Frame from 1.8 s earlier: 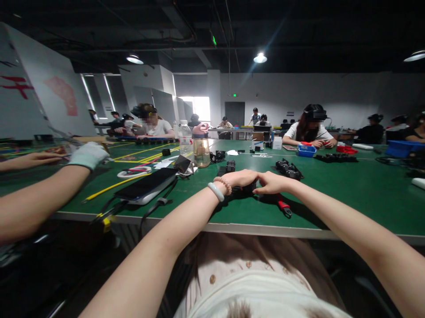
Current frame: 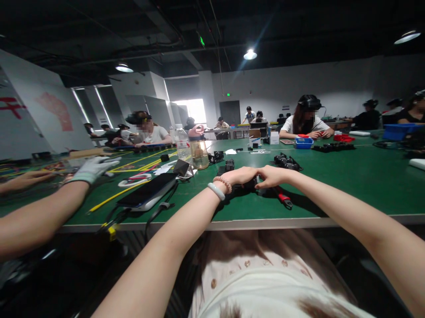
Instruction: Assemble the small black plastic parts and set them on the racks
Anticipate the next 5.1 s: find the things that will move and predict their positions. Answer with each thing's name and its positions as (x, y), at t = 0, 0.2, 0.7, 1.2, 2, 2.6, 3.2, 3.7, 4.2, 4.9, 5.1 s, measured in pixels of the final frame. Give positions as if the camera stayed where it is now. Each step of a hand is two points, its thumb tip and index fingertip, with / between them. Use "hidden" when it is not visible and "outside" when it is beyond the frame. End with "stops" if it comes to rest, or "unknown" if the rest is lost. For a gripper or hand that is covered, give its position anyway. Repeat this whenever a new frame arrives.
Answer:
left hand: (257, 174)/(259, 176) (257, 175)/(259, 176) (257, 174)/(259, 176) (258, 172)/(258, 176) (251, 177)/(250, 179) (251, 185)/(248, 184) stops

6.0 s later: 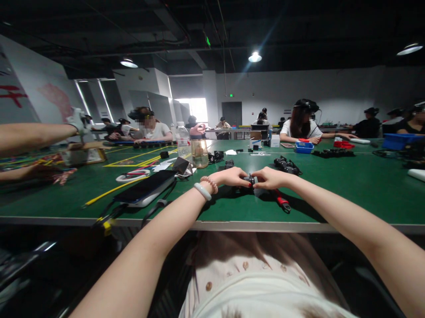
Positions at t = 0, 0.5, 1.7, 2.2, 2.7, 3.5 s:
black plastic connector with pins: (248, 181) (248, 181) (248, 181) (246, 181) (243, 181) (233, 177)
left hand: (250, 186)/(245, 187) (250, 186)/(244, 186) (249, 186)/(245, 186) (251, 184)/(250, 180) (249, 182)/(251, 174) (240, 177)/(240, 170)

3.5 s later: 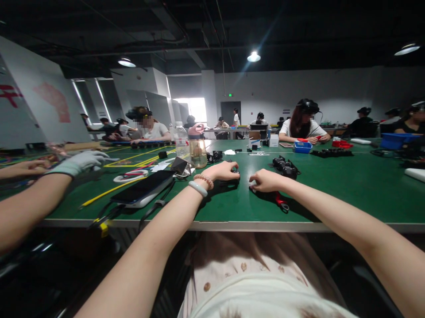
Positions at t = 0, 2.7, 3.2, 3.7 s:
red-handled wrench: (277, 198) (366, 202) stops
right hand: (253, 188)/(251, 183) (285, 169)/(300, 165) unknown

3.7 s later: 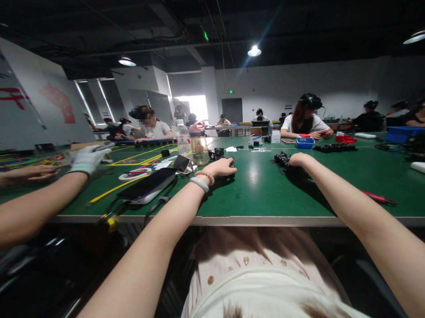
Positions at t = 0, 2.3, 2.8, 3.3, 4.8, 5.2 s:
black plastic connector with pins: hidden hidden hidden (273, 173) (254, 177) (253, 179)
left hand: (235, 170)/(235, 165) (235, 171)/(234, 165) (235, 171)/(233, 166) (235, 171)/(234, 165) (254, 183)/(257, 172) (254, 184)/(257, 174)

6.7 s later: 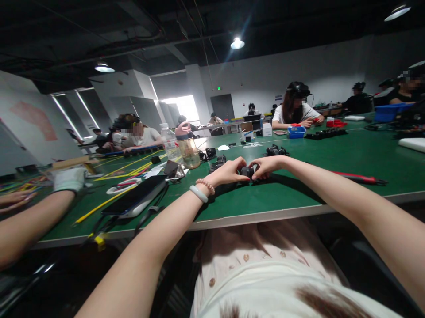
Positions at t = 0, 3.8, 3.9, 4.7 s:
right hand: (253, 181)/(248, 171) (254, 181)/(257, 179) stops

